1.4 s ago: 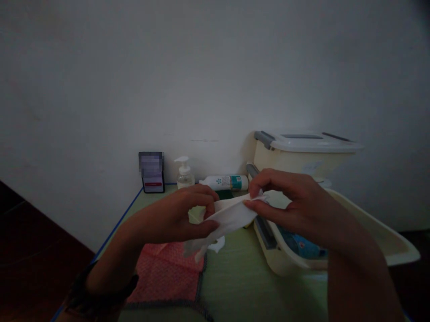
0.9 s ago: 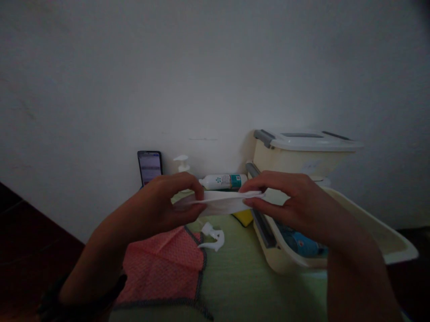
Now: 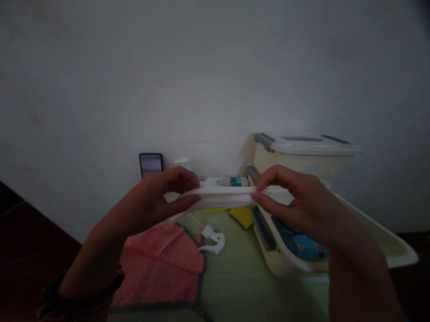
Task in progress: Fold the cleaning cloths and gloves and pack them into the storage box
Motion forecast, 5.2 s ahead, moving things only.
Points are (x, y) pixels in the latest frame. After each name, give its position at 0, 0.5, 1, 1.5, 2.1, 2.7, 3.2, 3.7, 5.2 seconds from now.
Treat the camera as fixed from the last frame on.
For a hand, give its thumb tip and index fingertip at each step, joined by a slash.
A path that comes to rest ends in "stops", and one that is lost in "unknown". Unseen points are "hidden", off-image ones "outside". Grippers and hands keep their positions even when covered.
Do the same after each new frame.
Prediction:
white fabric glove: (220, 198) (212, 215) (230, 208) (214, 200) (220, 196) (234, 186) (211, 213) (214, 213) (219, 201)
left hand: (198, 199)/(197, 192) (197, 215)/(204, 208) (232, 223)/(233, 217) (225, 194)/(219, 197) (222, 191)/(219, 191) (228, 230)/(236, 207) (214, 204)/(212, 211) (204, 203)/(219, 198) (212, 180)/(211, 179)
right hand: (255, 195)/(258, 196) (230, 195)/(224, 199) (246, 169)/(259, 158) (228, 178)/(230, 171) (224, 178)/(222, 179) (245, 170)/(241, 176) (233, 195)/(204, 192) (235, 195)/(209, 192) (232, 188)/(236, 187)

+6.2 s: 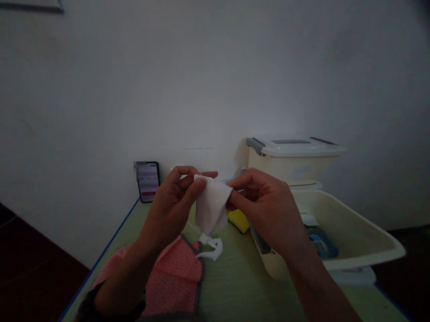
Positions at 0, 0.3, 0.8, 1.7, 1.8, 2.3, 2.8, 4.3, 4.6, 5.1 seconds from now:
white fabric glove: (212, 204) (215, 206) (205, 217) (217, 203) (219, 202) (221, 185) (219, 190) (215, 194) stops
left hand: (205, 178)/(200, 181) (218, 195)/(205, 184) (218, 195)/(208, 191) (218, 236)/(218, 185) (219, 234)/(218, 183) (203, 196)/(205, 175) (190, 177)/(206, 181) (206, 190)/(203, 181) (204, 187)/(202, 179) (213, 204)/(212, 185)
right hand: (222, 194)/(227, 192) (227, 192)/(230, 190) (225, 210)/(224, 197) (234, 189)/(241, 178) (236, 189)/(238, 172) (244, 179)/(234, 162) (235, 189)/(234, 165) (234, 183)/(232, 172) (225, 193)/(217, 182) (225, 200)/(218, 180)

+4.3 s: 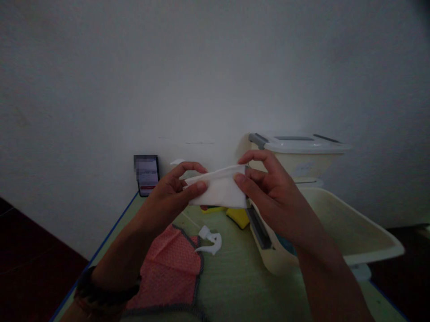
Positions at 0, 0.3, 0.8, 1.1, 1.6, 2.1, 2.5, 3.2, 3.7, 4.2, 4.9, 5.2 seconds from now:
white fabric glove: (218, 188) (215, 187) (216, 185) (215, 182) (210, 179) (209, 187) (212, 188) (217, 190) (218, 190) (215, 193) (211, 192) (200, 198)
left hand: (208, 184)/(205, 175) (206, 181)/(204, 173) (215, 198)/(213, 179) (212, 190)/(212, 176) (208, 191)/(206, 173) (206, 202)/(205, 161) (208, 199)/(209, 191) (213, 206)/(213, 197) (213, 196)/(214, 187) (209, 194)/(218, 182) (207, 185)/(198, 176) (194, 195)/(191, 198)
right hand: (237, 178)/(235, 166) (228, 188)/(219, 176) (227, 194)/(220, 174) (229, 189)/(218, 179) (227, 186)/(216, 177) (224, 190)/(210, 186) (225, 188)/(214, 169) (232, 183)/(222, 161) (232, 176)/(237, 163) (225, 185)/(218, 185) (230, 178)/(231, 169) (205, 206)/(205, 186)

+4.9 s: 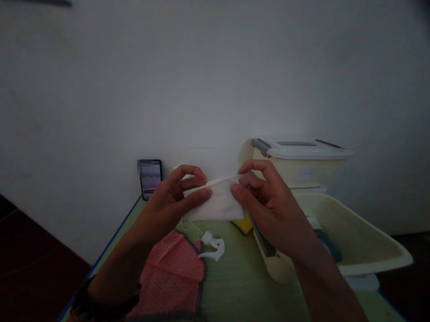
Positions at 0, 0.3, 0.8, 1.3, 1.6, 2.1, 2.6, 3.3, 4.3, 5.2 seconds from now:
white fabric glove: (216, 199) (203, 205) (196, 240) (200, 243) (202, 243) (233, 223) (296, 203) (288, 215) (283, 222) (282, 221)
left hand: (212, 192)/(202, 183) (198, 202)/(195, 204) (196, 255)/(197, 236) (195, 251)/(199, 238) (194, 247)/(203, 240) (222, 229)/(227, 220) (285, 213)/(285, 198) (270, 212)/(274, 214) (271, 215)/(274, 219) (273, 214)/(274, 221)
right hand: (234, 186)/(235, 176) (210, 213)/(209, 193) (206, 250)/(205, 229) (209, 254)/(205, 233) (213, 255)/(203, 235) (246, 227)/(235, 218) (308, 202)/(294, 198) (292, 208)/(290, 207) (291, 220)/(279, 213) (292, 218)/(284, 208)

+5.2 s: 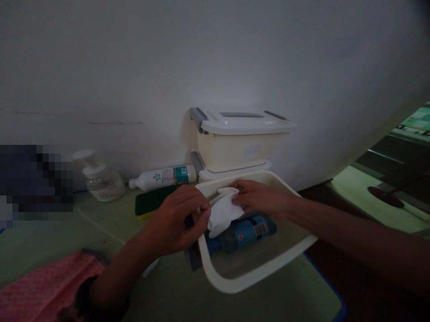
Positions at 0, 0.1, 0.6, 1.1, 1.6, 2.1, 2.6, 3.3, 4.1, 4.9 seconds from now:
white fabric glove: (224, 212) (226, 210) (223, 214) (223, 216) (212, 224) (215, 223) (220, 219) (224, 216) stops
green-topped yellow scouring sponge: (152, 202) (152, 202) (152, 202) (152, 202) (152, 202) (152, 202) (152, 202) (152, 202) (152, 202) (104, 243)
left hand: (208, 212)/(209, 219) (209, 211)/(209, 219) (208, 212)/(207, 220) (207, 212)/(208, 219) (207, 212)/(208, 220) (208, 212)/(207, 220) (200, 209)/(203, 216) (89, 262)/(100, 255) (103, 245)/(116, 230) (98, 257)/(87, 233)
right hand: (235, 205)/(228, 196) (238, 203)/(230, 193) (228, 203)/(227, 199) (229, 200)/(235, 203) (217, 223)/(216, 226) (227, 227)/(216, 233) (227, 210)/(219, 212) (131, 253)/(133, 248) (147, 266)/(145, 237) (133, 269)/(155, 226)

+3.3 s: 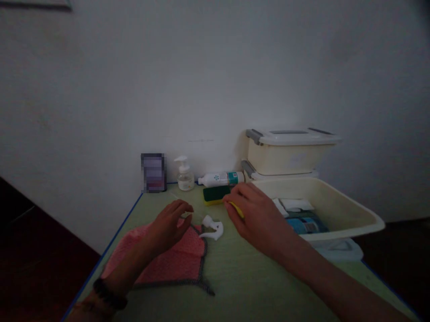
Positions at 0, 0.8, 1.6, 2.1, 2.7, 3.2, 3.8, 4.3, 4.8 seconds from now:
green-topped yellow scouring sponge: (216, 195) (216, 195) (201, 206) (202, 223) stops
left hand: (190, 217)/(193, 216) (191, 212)/(197, 206) (192, 216)/(188, 201) (188, 237)/(196, 207) (189, 239)/(197, 209) (195, 237)/(199, 215) (194, 234)/(199, 210) (197, 232)/(196, 208) (193, 234)/(195, 219)
right hand: (226, 204)/(222, 206) (216, 234)/(212, 215) (211, 230)/(219, 209) (211, 240)/(223, 205) (205, 249)/(221, 207) (209, 238)/(215, 217) (214, 239)/(210, 215) (215, 234)/(219, 209) (218, 224)/(216, 211)

